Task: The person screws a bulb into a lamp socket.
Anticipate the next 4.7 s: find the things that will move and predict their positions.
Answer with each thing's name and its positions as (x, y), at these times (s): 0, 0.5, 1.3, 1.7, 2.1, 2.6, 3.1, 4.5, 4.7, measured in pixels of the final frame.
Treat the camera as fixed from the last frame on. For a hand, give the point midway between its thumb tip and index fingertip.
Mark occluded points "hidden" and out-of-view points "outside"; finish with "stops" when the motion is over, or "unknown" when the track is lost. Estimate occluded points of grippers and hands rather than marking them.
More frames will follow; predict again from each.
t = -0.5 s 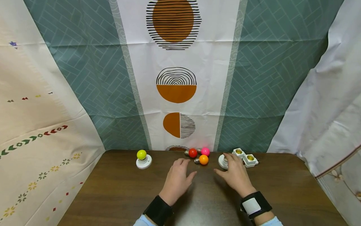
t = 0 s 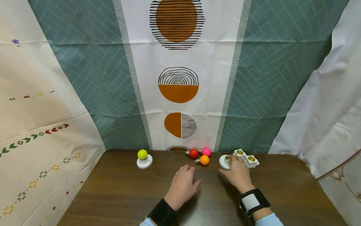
orange light bulb: (204, 160) (204, 160) (204, 160) (204, 160) (204, 160) (204, 160) (204, 160) (191, 158) (191, 154)
round white lamp socket: (226, 161) (225, 161) (223, 162) (223, 163) (222, 161) (224, 162) (223, 162) (213, 166) (210, 168)
left hand: (197, 177) (196, 177) (196, 174) (195, 173) (194, 167) (202, 161) (208, 164) (192, 158) (193, 154)
right hand: (224, 163) (224, 164) (222, 166) (221, 166) (221, 162) (222, 163) (221, 164) (210, 168) (207, 170)

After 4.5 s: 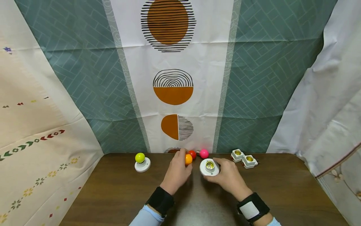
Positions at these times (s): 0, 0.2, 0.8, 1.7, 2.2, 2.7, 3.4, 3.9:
orange light bulb: (188, 159) (187, 155) (192, 155) (202, 164) stops
round white lamp socket: (210, 168) (206, 170) (203, 171) stops
left hand: (189, 160) (189, 155) (194, 154) (203, 164) stops
right hand: (207, 169) (204, 171) (200, 173) stops

